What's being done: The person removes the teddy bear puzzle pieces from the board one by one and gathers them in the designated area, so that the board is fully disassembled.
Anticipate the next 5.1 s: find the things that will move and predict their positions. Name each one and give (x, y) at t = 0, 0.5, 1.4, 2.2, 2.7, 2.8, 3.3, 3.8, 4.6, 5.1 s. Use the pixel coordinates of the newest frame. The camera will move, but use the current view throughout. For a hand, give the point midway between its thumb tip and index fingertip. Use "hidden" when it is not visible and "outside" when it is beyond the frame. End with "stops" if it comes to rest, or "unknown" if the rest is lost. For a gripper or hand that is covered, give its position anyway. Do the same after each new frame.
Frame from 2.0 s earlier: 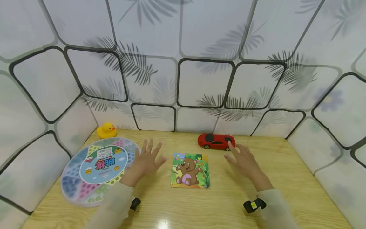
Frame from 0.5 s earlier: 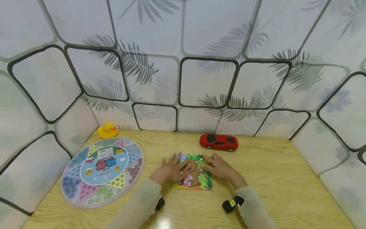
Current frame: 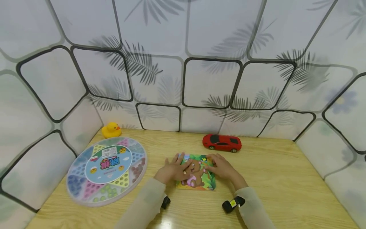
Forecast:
green and orange corner puzzle piece: (205, 159) (206, 160) (206, 159) (207, 160) (217, 160) (218, 160) (222, 161) stops
right hand: (205, 162) (205, 162) (206, 161) (210, 158) (220, 157) (222, 157) (225, 158) (226, 159) (220, 159) (208, 161)

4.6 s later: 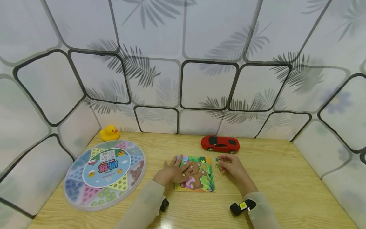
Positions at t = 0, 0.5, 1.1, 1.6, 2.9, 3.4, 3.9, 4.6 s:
right hand: (218, 160) (206, 162) (200, 164) stops

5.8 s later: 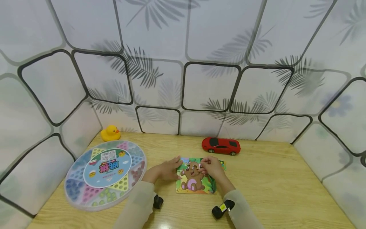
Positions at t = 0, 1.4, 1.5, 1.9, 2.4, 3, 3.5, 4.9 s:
brown and green puzzle piece with bear's forehead: (195, 162) (234, 163) (234, 163) (236, 165) stops
right hand: (201, 163) (240, 162) (241, 162) (242, 165) (243, 164) (230, 160) (213, 161) (188, 163)

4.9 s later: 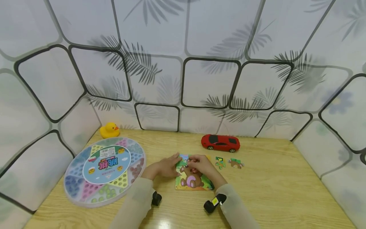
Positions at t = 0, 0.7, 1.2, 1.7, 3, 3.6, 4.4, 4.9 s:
blue and green corner puzzle piece: (184, 159) (184, 159) (184, 160) (186, 160) (218, 154) (240, 156) (251, 163) (251, 164)
right hand: (188, 160) (189, 158) (187, 158) (192, 157) (222, 152) (245, 154) (255, 161) (256, 162)

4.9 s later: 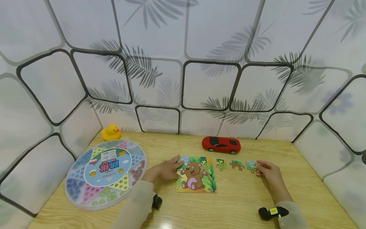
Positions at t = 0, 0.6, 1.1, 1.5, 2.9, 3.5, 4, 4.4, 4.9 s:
right hand: (257, 164) (255, 162) (243, 162) (228, 165) (208, 171) (208, 171) (208, 171) (208, 170) (209, 168)

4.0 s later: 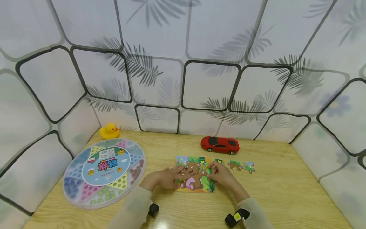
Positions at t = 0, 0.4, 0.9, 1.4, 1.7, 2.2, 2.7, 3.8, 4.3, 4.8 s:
puzzle piece with bear's paw and leaves: (206, 172) (205, 171) (205, 171) (205, 170) (206, 170) (214, 170) (230, 167) (261, 169) (264, 169) (264, 169)
right hand: (207, 172) (207, 170) (208, 168) (209, 168) (209, 168) (218, 166) (233, 163) (264, 166) (268, 168) (269, 167)

